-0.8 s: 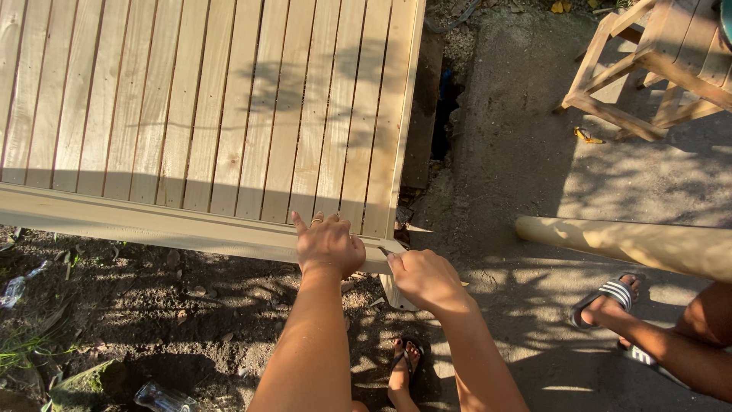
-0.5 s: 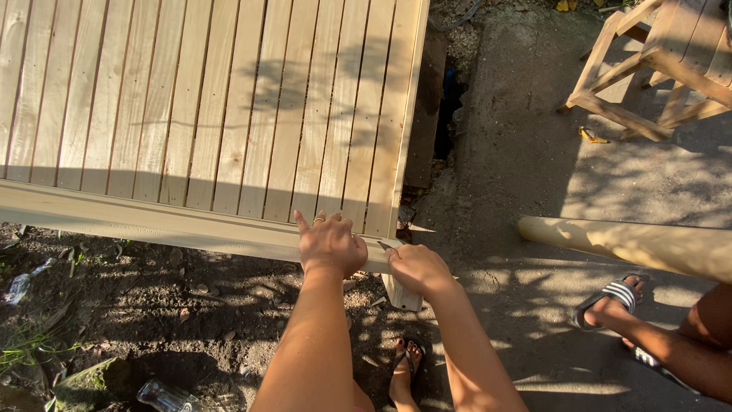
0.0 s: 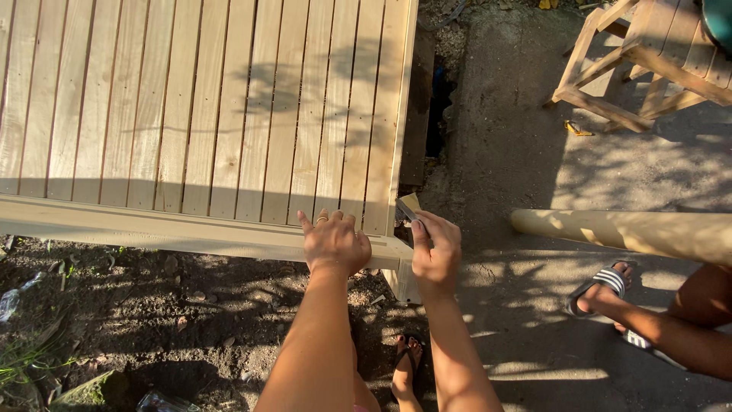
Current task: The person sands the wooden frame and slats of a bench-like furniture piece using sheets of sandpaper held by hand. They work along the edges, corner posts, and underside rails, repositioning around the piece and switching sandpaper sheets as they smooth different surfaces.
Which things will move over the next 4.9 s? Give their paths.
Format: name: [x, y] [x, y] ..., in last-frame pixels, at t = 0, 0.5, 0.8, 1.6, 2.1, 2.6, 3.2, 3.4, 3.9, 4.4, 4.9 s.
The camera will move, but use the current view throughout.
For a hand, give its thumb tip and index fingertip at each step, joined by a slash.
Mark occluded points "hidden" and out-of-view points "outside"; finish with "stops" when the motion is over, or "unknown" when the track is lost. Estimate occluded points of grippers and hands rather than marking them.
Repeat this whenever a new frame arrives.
folded sandpaper sheet: [409, 207] [377, 239] [376, 239] [307, 257] [338, 256] [392, 246] [376, 248] [375, 250] [378, 247] [379, 250] [376, 256]
left hand: [357, 234]/[344, 230] [368, 242]/[357, 203] [379, 247]/[381, 213] [326, 274]/[352, 248] [359, 281]/[387, 246] [403, 255]/[394, 257] [383, 252]/[370, 263] [382, 258]/[371, 262] [389, 254]/[376, 262] [387, 260]/[374, 267] [387, 270]/[385, 272]
right hand: [416, 221]/[419, 213] [395, 228]/[396, 234] [396, 224]/[400, 233] [412, 223]/[414, 242] [410, 228]/[412, 248] [406, 233]/[408, 251] [406, 242]/[409, 249] [404, 244]/[408, 251] [404, 244]/[407, 258] stops

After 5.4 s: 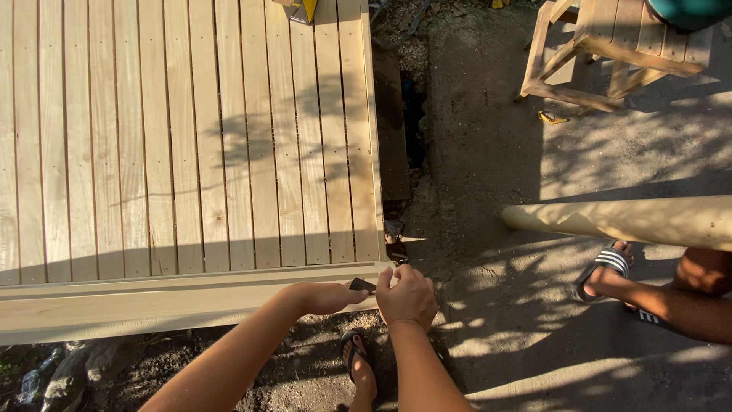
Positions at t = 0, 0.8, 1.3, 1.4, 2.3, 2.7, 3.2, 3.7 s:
folded sandpaper sheet: [361, 285] [373, 273] [366, 276] [375, 270] [364, 282] [378, 272] [371, 267] [370, 274]
left hand: [365, 294]/[363, 292] [385, 286]/[371, 286] [376, 289]/[368, 295] [384, 282]/[375, 290] [371, 291]/[370, 287] [381, 288]/[373, 294] stops

